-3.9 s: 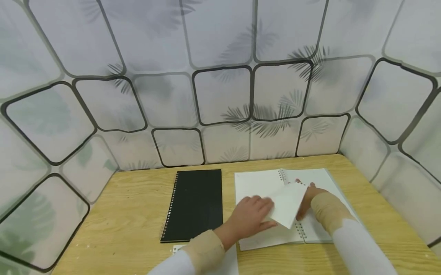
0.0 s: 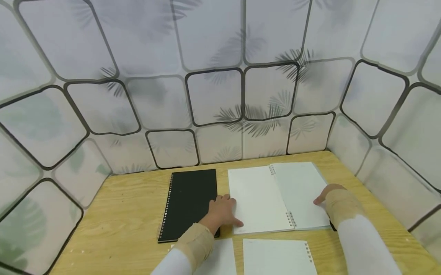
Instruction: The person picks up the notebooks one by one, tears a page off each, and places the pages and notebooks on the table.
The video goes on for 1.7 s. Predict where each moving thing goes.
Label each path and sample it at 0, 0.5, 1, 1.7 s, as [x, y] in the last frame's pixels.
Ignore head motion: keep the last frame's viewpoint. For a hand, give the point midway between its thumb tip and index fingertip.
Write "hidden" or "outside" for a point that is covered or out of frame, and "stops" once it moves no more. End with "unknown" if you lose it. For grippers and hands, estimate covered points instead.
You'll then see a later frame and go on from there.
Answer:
light green spiral notebook: [281, 197] [282, 196] [283, 194] [263, 197]
right hand: [321, 200] [329, 194] [323, 170] [253, 178]

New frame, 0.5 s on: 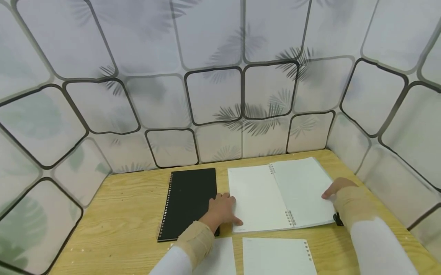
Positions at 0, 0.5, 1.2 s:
light green spiral notebook: [282, 196] [282, 193] [263, 196]
right hand: [329, 193] [322, 169] [253, 177]

